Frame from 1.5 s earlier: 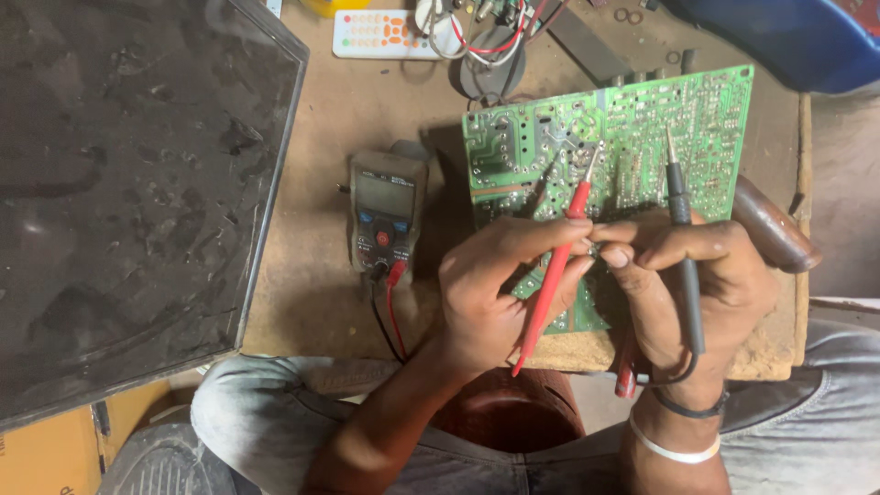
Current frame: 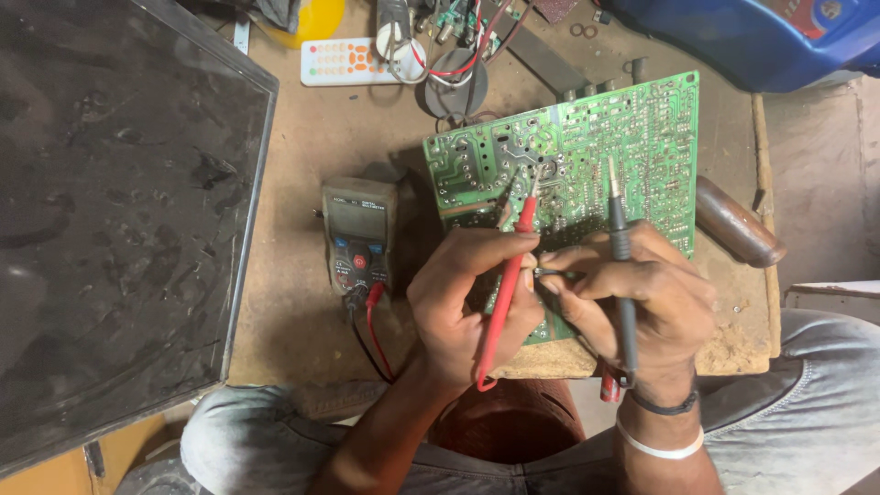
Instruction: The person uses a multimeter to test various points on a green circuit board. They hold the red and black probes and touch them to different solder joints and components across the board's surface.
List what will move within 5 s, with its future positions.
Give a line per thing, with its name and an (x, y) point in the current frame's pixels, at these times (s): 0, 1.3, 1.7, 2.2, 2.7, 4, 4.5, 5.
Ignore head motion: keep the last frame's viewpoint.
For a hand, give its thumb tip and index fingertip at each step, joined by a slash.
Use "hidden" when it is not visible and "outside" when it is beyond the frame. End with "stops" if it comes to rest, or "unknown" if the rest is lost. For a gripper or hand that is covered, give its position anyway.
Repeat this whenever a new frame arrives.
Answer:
red multimeter probe: (510, 278) (528, 273) (519, 271) (516, 264) (514, 285) (511, 278) (500, 271) (504, 272)
black multimeter probe: (623, 272) (640, 262) (626, 260) (625, 258) (624, 281) (642, 266) (620, 259) (613, 258)
small black electronic component: (542, 272) (553, 265) (547, 261) (550, 253) hidden (553, 255) (535, 252) (531, 255)
left hand: (522, 267)/(523, 234) (559, 278)/(540, 239) (544, 271)/(529, 238) (538, 265)/(525, 231) (534, 270)/(525, 240) (535, 264)/(523, 239) (523, 254)/(512, 230) (521, 267)/(516, 236)
right hand: (548, 278)/(590, 278) (563, 264)/(603, 261) (555, 265)/(588, 266) (558, 257)/(591, 258) (554, 269)/(580, 264) (564, 264)/(605, 259) (542, 264)/(584, 260) (535, 263)/(580, 253)

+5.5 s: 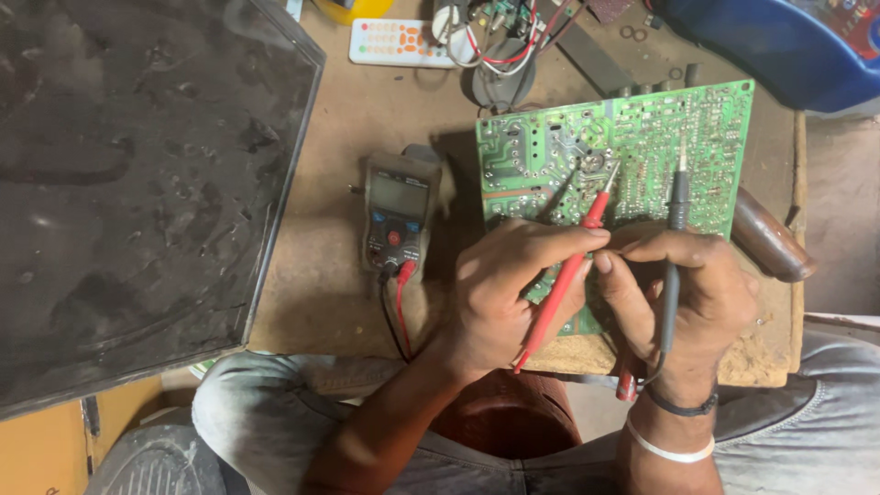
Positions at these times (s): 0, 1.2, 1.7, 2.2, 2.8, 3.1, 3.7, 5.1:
black multimeter probe: (674, 257) (685, 261) (699, 261) (683, 267) (695, 267) (699, 268) (698, 268) (694, 252)
left hand: (582, 267)/(592, 232) (595, 264)/(600, 243) (586, 255)/(600, 233) (590, 260)/(604, 232) (600, 268)/(604, 231) (600, 268)/(608, 229) (594, 261)/(611, 228) (603, 265)/(612, 234)
right hand: (602, 257)/(641, 255) (613, 270)/(655, 271) (617, 268)/(670, 266) (594, 268)/(652, 264) (604, 265)/(662, 263) (615, 260)/(671, 267) (613, 261)/(669, 263) (629, 261)/(668, 255)

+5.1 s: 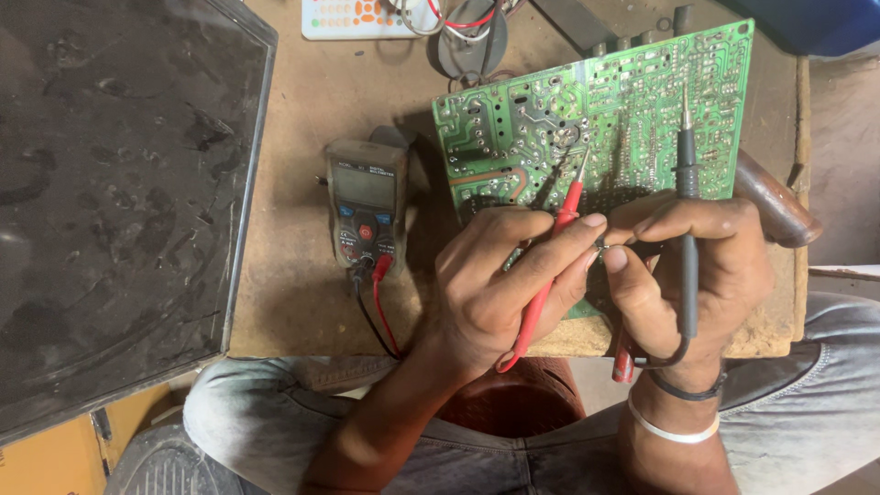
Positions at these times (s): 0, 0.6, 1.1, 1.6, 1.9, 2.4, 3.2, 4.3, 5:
red multimeter probe: (549, 268) (552, 269) (553, 272) (555, 272) (554, 273) (548, 261) (551, 270) (530, 269) (534, 264)
black multimeter probe: (687, 228) (682, 230) (682, 230) (678, 225) (679, 228) (684, 218) (676, 225) (691, 245) (689, 247)
small black electronic component: (602, 247) (600, 247) (600, 248) (603, 245) (604, 250) hidden hidden (586, 240) (583, 238)
left hand: (589, 249)/(594, 218) (584, 248)/(595, 218) (577, 247)/(595, 221) (574, 245)/(596, 220) (572, 253)/(592, 226) (574, 244)/(594, 212) (571, 248)/(593, 225) (568, 246)/(574, 220) (567, 252)/(568, 215)
right hand: (617, 243)/(660, 233) (615, 242)/(653, 232) (614, 244)/(651, 232) (609, 239)/(650, 227) (618, 239)/(654, 229) (612, 233)/(657, 220) (598, 236)/(653, 219) stops

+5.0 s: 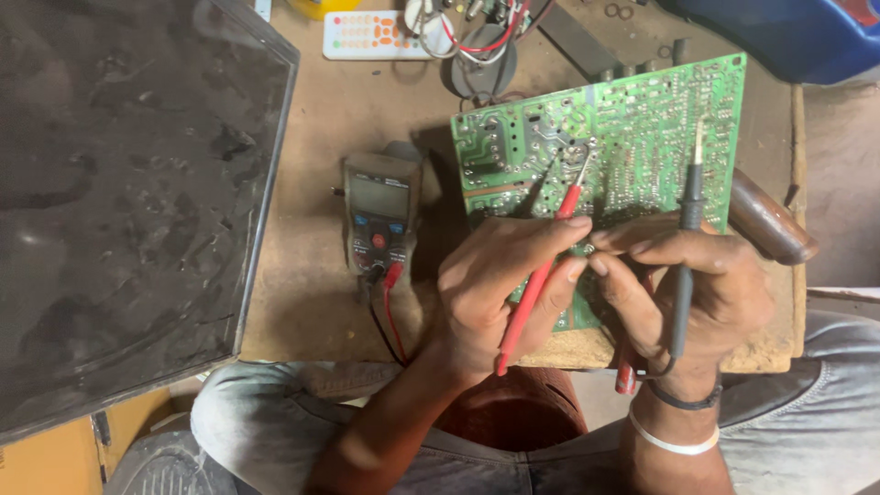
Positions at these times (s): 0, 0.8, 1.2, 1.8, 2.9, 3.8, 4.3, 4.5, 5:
red multimeter probe: (540, 269) (523, 254) (498, 233) (476, 226) (420, 231) (441, 233) (450, 231) (453, 232) (461, 230)
black multimeter probe: (687, 256) (675, 228) (671, 232) (669, 243) (640, 273) (625, 268) (717, 266) (706, 254) (691, 245)
small black electronic component: (586, 247) (555, 344) stops
left hand: (571, 259)/(574, 224) (550, 237)/(554, 202) (532, 252)/(509, 187) (497, 225)/(480, 181) (450, 225)/(468, 204) (481, 219)/(480, 187) (487, 221)/(488, 188) (495, 220)/(493, 188) (500, 219)/(498, 187)
right hand: (601, 250)/(652, 249) (608, 221)/(641, 225) (673, 321)/(642, 230) (652, 238)/(660, 184) (590, 231)/(617, 219) (577, 245)/(588, 209) (705, 237)/(740, 237) (682, 229)/(711, 228) (664, 223)/(687, 214)

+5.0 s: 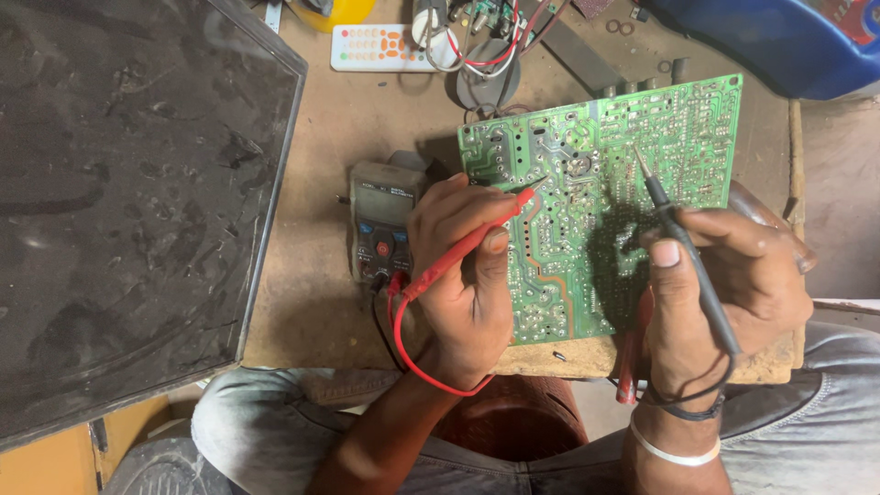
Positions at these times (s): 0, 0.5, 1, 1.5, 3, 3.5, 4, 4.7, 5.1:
black multimeter probe: (690, 258) (665, 261) (661, 251) (681, 253) (663, 259) (667, 257) (659, 255) (675, 271) (678, 269)
right hand: (664, 238)/(686, 229) (636, 231)/(650, 219) (634, 228)/(651, 208) (657, 235)/(673, 219) (631, 225)/(652, 215) (637, 221)/(654, 215) (632, 225)/(651, 209) (641, 240)/(654, 231) (642, 236)/(657, 233)

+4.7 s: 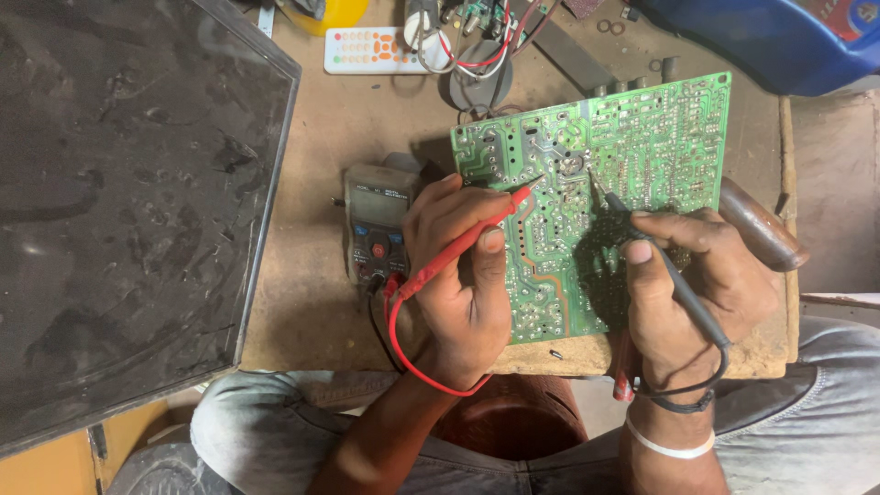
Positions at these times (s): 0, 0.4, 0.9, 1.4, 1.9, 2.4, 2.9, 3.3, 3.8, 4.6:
black multimeter probe: (667, 268) (669, 266) (673, 299) (667, 296) (653, 286) (664, 289) (655, 285) (653, 284) (656, 285) (651, 269)
left hand: (500, 233)/(500, 201) (500, 233)/(497, 203) (490, 238)/(497, 205) (484, 239)/(498, 207) (479, 241)/(500, 219) (503, 246)/(506, 211) (500, 239)/(506, 215) (493, 240)/(502, 218) (495, 240)/(503, 215) (498, 243)/(498, 206)
right hand: (632, 238)/(646, 229) (633, 235)/(648, 231) (636, 265)/(638, 254) (629, 260)/(635, 253) (614, 253)/(624, 241) (629, 251)/(635, 247) (625, 252)/(627, 245) (624, 254)/(626, 245) (623, 251)/(626, 250) (617, 240)/(628, 232)

